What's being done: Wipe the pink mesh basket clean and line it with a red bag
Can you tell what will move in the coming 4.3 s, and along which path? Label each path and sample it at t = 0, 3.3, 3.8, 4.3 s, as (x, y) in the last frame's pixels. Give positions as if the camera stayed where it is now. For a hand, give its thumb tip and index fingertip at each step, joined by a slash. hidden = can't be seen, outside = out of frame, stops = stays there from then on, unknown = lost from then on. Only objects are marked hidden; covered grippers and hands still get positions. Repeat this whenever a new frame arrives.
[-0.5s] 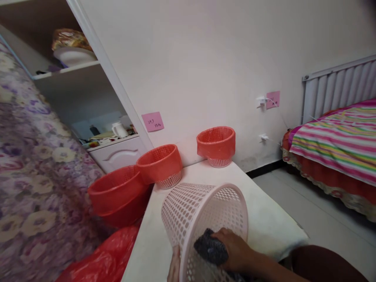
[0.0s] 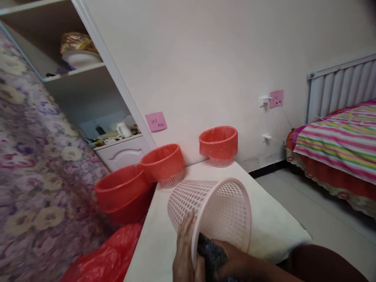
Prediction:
pink mesh basket: (209, 221) (218, 218) (222, 218) (222, 217)
dark gray cleaning cloth: (213, 255) hidden hidden (234, 246)
left hand: (195, 254)/(196, 223) (217, 250)/(213, 224) (221, 253)/(213, 224) (229, 258)/(219, 232)

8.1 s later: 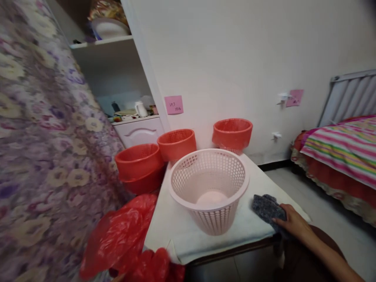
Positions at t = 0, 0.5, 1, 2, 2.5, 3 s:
dark gray cleaning cloth: (270, 212) (268, 200) (278, 207) (285, 216) stops
red plastic bag: hidden hidden (153, 280) outside outside outside
right hand: (274, 215)/(276, 208) (267, 202)/(265, 192) (272, 206)/(274, 195) (240, 267)/(234, 262) outside/(193, 256) (206, 281)/(199, 275)

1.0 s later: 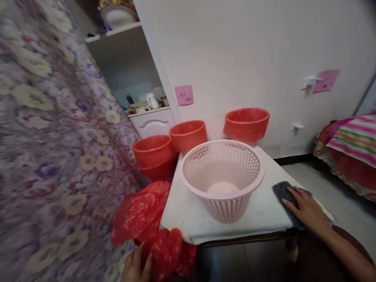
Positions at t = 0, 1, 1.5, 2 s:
dark gray cleaning cloth: (292, 201) (300, 211) stops
red plastic bag: (167, 252) (161, 255) (155, 260) (189, 263)
left hand: (147, 255)/(143, 246) (138, 244)/(136, 245) (122, 255)/(122, 246) unknown
right hand: (285, 200)/(288, 189) (248, 253)/(241, 248) (209, 276)/(203, 238) (215, 261)/(208, 255)

